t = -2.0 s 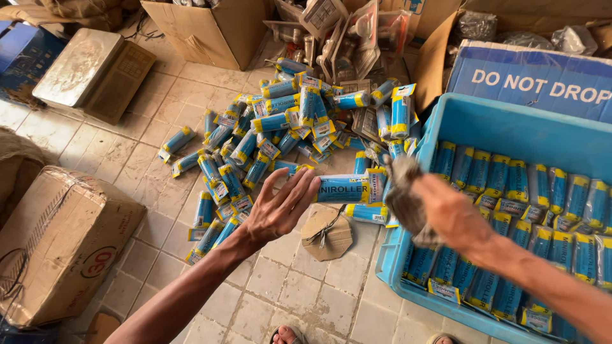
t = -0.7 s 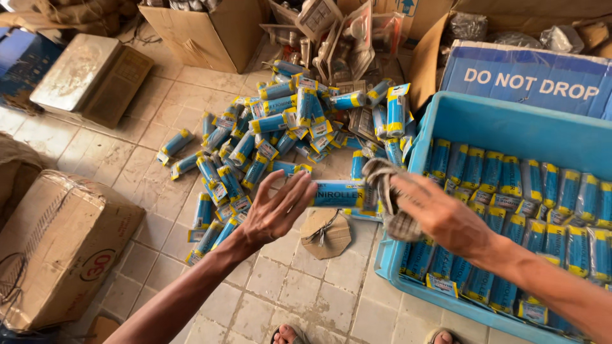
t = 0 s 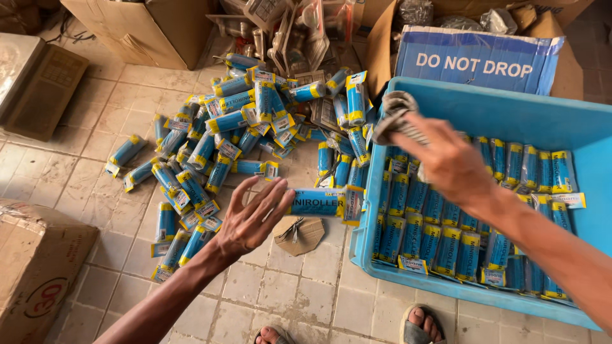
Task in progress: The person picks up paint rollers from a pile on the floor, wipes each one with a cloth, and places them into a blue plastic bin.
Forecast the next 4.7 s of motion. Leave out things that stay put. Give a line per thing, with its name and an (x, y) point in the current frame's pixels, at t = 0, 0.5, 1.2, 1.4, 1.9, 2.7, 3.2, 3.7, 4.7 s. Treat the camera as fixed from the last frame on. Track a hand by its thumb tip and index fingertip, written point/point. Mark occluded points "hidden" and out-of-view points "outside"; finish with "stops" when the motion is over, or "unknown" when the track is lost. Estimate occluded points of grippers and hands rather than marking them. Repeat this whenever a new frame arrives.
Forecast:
checkered cloth: (398, 119) (370, 163) stops
blue packaged mini paint roller: (318, 202) (335, 209) (538, 229) (544, 253) (516, 265) (542, 255) (525, 263) (496, 271) (492, 254)
left hand: (276, 206)/(295, 193) (295, 211)/(311, 197) (498, 208)/(532, 191) (495, 238)/(504, 218) (484, 243)/(483, 240) (481, 233)/(486, 228) (482, 249)/(485, 244) (470, 273)/(475, 250) (464, 258)/(470, 241)
right hand: (424, 141)/(394, 139) (356, 189)/(340, 175) (519, 232)/(520, 220) (538, 259)/(544, 250) (505, 273)/(511, 259) (530, 262)/(524, 256) (503, 268)/(513, 256) (483, 279)/(490, 266) (499, 274)/(513, 273)

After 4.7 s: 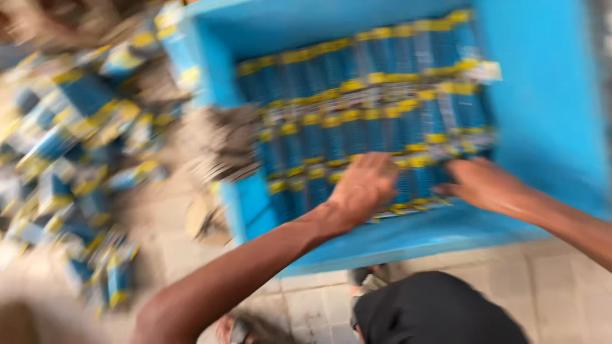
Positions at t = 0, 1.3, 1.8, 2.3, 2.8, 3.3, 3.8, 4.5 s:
checkered cloth: (222, 143) (222, 143) (222, 143) (222, 143) (234, 125) (160, 234) (193, 221) (160, 232)
blue packaged mini paint roller: (132, 177) (160, 168) (147, 183) (135, 218) (120, 235) (132, 233) (119, 234) (99, 238)
left hand: (393, 194)/(396, 172) (142, 177)/(141, 159) (165, 197)/(139, 171) (147, 222)/(122, 205) (91, 240)/(98, 217) (142, 242)/(144, 220) (105, 233)/(110, 216) (90, 236)/(100, 216)
right hand: (437, 192)/(453, 186) (196, 174)/(186, 155) (191, 174)/(168, 163) (171, 215)/(166, 209) (245, 132)/(243, 113) (180, 233)/(138, 232) (199, 215)/(169, 219) (168, 230)/(135, 230)

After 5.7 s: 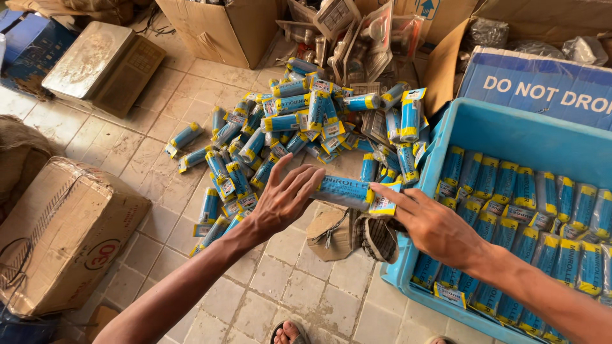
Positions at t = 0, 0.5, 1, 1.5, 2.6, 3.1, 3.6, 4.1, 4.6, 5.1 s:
checkered cloth: (373, 237) (397, 229) (401, 199) (371, 193) (454, 159) (409, 174) (419, 183) stops
blue packaged mini paint roller: (346, 192) (349, 198) hidden hidden (328, 179) (353, 191) (397, 208) (573, 260) (605, 332) (579, 340)
left hand: (317, 187)/(325, 170) (320, 195)/(331, 183) (323, 206)/(336, 198) (325, 198)/(333, 189) (290, 178)/(300, 168) (323, 197)/(329, 177) (375, 214)/(385, 194) (572, 241)/(593, 219) (593, 301)/outside (563, 308)/(585, 307)
right hand: (403, 215)/(392, 214) (391, 216)/(379, 201) (363, 221)/(330, 209) (360, 211)/(341, 200) (487, 164)/(468, 146) (410, 190)/(404, 175) (405, 229)/(398, 197) (550, 275)/(550, 246) (601, 325)/(609, 315) (572, 328)/(579, 324)

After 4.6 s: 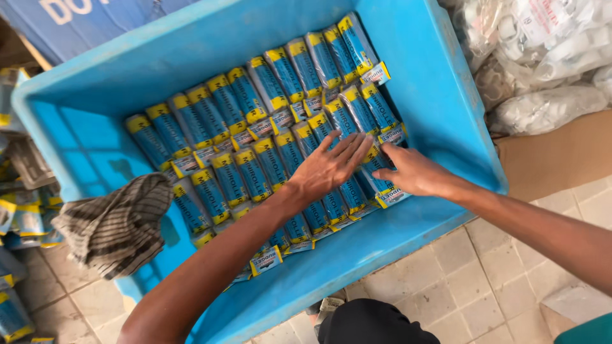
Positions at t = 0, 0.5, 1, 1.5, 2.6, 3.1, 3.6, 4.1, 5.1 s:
checkered cloth: (115, 226) (115, 226) (115, 226) (115, 226) (115, 226) (115, 226) (115, 226) (115, 226) outside
blue packaged mini paint roller: (379, 174) (376, 182) (373, 187) (370, 186) hidden hidden hidden hidden hidden
blue packaged mini paint roller: (154, 243) (154, 243) (154, 243) (154, 243) (154, 243) (193, 221) (110, 295) outside outside
left hand: (357, 158)/(372, 139) (355, 167)/(364, 154) (359, 186)/(360, 170) (354, 192)/(357, 171) (157, 313)/(159, 306) (187, 235)/(171, 220) (130, 297)/(102, 284) outside (64, 339)/(75, 334)
right hand: (375, 169)/(381, 146) (368, 179)/(376, 160) (374, 185)/(382, 176) (368, 185)/(384, 187) (159, 296)/(155, 299) (223, 213)/(214, 197) (150, 283)/(127, 264) (89, 290)/(105, 290) outside

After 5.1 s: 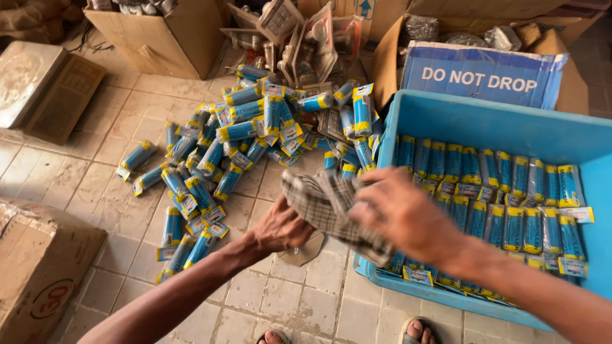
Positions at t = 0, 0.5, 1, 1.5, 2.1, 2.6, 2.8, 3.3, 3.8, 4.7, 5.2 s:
checkered cloth: (335, 210) (392, 184) (391, 165) (373, 177) (324, 176) (321, 198) (375, 178) (365, 190) (441, 261) (343, 195) (377, 185)
blue packaged mini paint roller: (333, 201) (331, 198) (326, 196) (325, 194) (329, 209) (328, 198) (327, 193) (340, 201) (365, 222) (329, 201) (336, 194)
left hand: (308, 213)/(320, 214) (294, 203)/(305, 187) (287, 199)/(301, 189) (287, 196)/(299, 187) (298, 211)/(307, 197) (310, 209)/(314, 206) (293, 200)/(305, 185) (319, 213)/(323, 191) (326, 217)/(345, 205) (310, 208)/(331, 198) (303, 201)/(316, 190)
right hand: (353, 215)/(358, 204) (418, 195)/(391, 170) (400, 171)/(390, 147) (388, 193)/(377, 162) (387, 198)/(341, 181) (356, 220)/(327, 205) (417, 203)/(396, 191) (366, 218)/(359, 179) (377, 222)/(386, 242) (364, 208)/(345, 193) (399, 202)/(379, 190)

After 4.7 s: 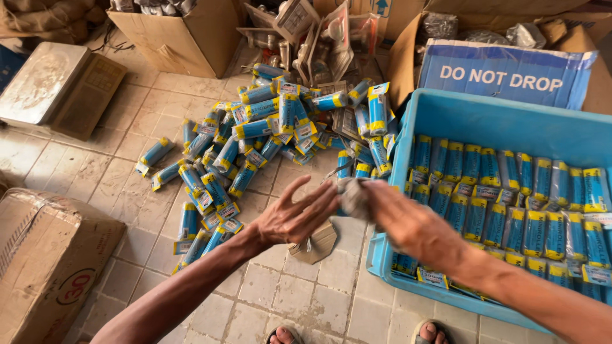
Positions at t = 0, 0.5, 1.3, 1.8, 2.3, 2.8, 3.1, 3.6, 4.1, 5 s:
checkered cloth: (356, 198) (391, 189) (370, 199) (386, 193) (385, 179) (393, 184) stops
blue packaged mini paint roller: (341, 204) (348, 198) (338, 191) (328, 183) (330, 192) (354, 204) (427, 227) (570, 249) (583, 305) (552, 314)
left hand: (322, 210)/(343, 201) (315, 203)/(329, 193) (314, 206)/(327, 193) (297, 199)/(307, 183) (298, 205)/(306, 188) (331, 215)/(337, 193) (399, 241)/(410, 210) (545, 221)/(583, 214) (556, 285)/(588, 271) (539, 305)/(560, 292)
right hand: (377, 212)/(357, 196) (413, 206)/(392, 193) (381, 216)/(369, 204) (413, 207)/(395, 199) (377, 200)/(369, 173) (374, 226)/(366, 189) (443, 238)/(432, 213) (577, 263)/(555, 243) (592, 313)/(592, 291) (535, 305)/(541, 302)

